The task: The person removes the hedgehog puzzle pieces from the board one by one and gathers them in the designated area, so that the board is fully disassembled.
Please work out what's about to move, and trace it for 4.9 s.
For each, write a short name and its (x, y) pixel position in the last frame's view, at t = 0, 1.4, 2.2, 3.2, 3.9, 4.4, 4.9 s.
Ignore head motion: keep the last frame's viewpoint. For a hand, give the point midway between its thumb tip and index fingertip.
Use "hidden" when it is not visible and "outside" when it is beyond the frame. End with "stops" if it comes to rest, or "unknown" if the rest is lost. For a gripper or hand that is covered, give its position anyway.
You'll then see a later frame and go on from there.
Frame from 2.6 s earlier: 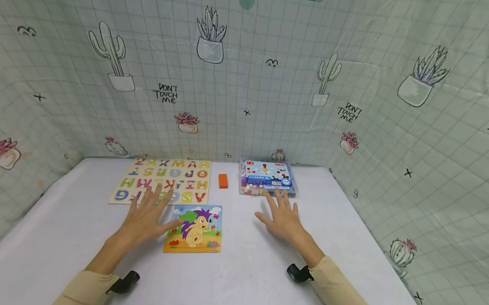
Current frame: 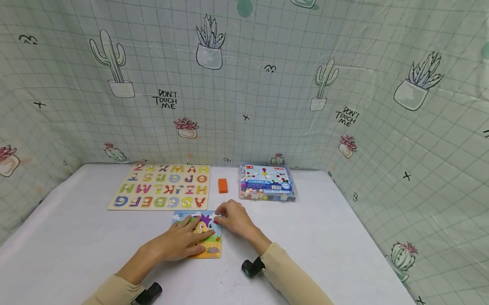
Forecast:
jigsaw piece with pink butterfly: (212, 219) (213, 219) (214, 218) (256, 217) (275, 217) stops
right hand: (218, 215) (216, 213) (217, 211) (260, 208) (280, 209) stops

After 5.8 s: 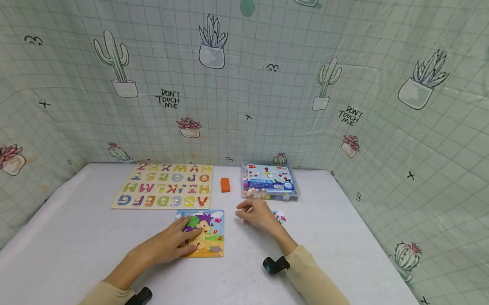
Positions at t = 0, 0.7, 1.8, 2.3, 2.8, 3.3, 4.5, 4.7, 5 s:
jigsaw piece with purple spikes and green leaf: (199, 219) (199, 219) (199, 219) (199, 218) (199, 217) (201, 216) (258, 215) stops
right hand: (239, 210) (215, 214) (211, 216) (211, 216) (210, 212) (214, 210) (267, 209) stops

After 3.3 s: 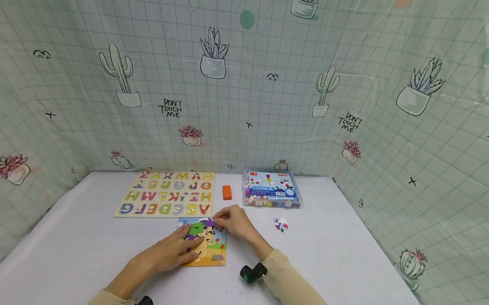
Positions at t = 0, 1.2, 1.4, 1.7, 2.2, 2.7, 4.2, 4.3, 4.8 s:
jigsaw piece with purple spikes and green leaf: (203, 225) (260, 222) (261, 222) (262, 223) (262, 223) hidden (262, 223) stops
right hand: (216, 218) (269, 217) (270, 217) (271, 218) (271, 217) (244, 218) (198, 222) stops

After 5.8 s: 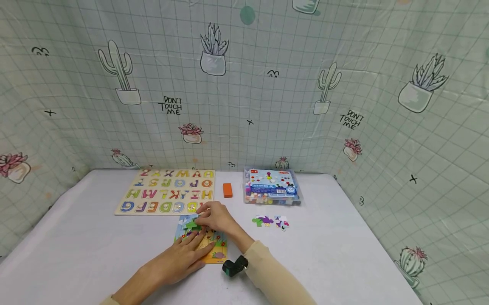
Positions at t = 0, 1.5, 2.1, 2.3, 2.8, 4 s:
jigsaw piece with blue sky and green leaf: (188, 222) (246, 220) stops
right hand: (199, 216) (252, 215) (250, 215) (245, 217) (229, 224) (216, 232)

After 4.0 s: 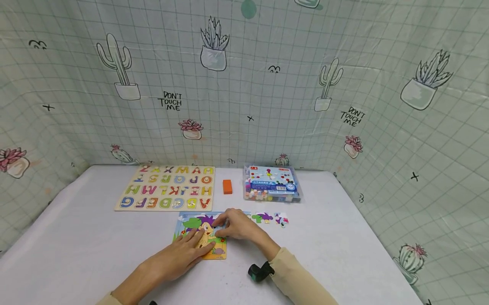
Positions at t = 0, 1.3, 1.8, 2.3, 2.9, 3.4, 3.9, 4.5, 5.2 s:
jigsaw piece with hedgehog paw and red flowers: (215, 236) (216, 231) (247, 227) (278, 232) (283, 233) stops
left hand: (212, 251) (212, 251) (211, 250) (212, 250) (211, 250) (211, 250) (207, 250) (200, 252) (198, 253)
right hand: (216, 229) (221, 222) (251, 219) (282, 224) (287, 225) (287, 222) (264, 219) (226, 225) (204, 226)

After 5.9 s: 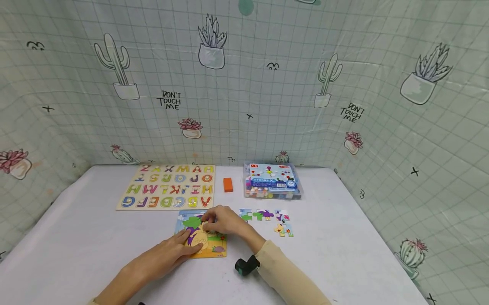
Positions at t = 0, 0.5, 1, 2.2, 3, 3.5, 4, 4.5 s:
jigsaw piece with yellow hedgehog body: (200, 233) (200, 231) (202, 230) (249, 230) (266, 230) stops
right hand: (205, 223) (205, 222) (205, 224) (252, 222) (267, 223) (269, 220) (249, 221) (215, 225)

